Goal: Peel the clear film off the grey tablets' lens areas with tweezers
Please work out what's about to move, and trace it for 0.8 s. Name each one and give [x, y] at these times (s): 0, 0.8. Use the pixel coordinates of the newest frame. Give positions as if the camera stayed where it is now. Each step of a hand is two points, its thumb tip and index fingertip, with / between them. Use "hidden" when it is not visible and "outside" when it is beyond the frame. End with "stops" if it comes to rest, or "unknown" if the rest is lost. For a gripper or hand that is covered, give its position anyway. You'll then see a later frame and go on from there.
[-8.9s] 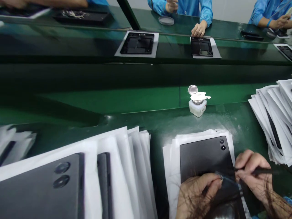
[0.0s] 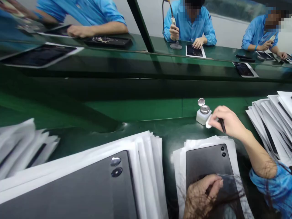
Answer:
black tweezers: [222, 125] [221, 110]
small white wiping cloth: [209, 122] [208, 105]
right hand: [210, 121]/[212, 125] [209, 105]/[210, 109]

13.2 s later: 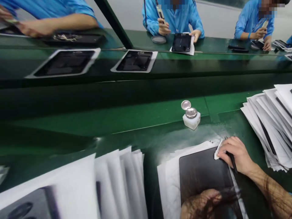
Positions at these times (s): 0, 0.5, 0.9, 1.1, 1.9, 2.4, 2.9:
black tweezers: [233, 160] [232, 166] [237, 139] [205, 114] [248, 169] [246, 166] [246, 167]
small white wiping cloth: [218, 151] [217, 153] [219, 130] [189, 109] stops
right hand: [216, 150]/[217, 153] [220, 156]/[221, 160] [221, 127]/[221, 132] [192, 107]/[193, 112] [238, 185]/[241, 180] [233, 180]/[238, 182] [234, 182]/[240, 184]

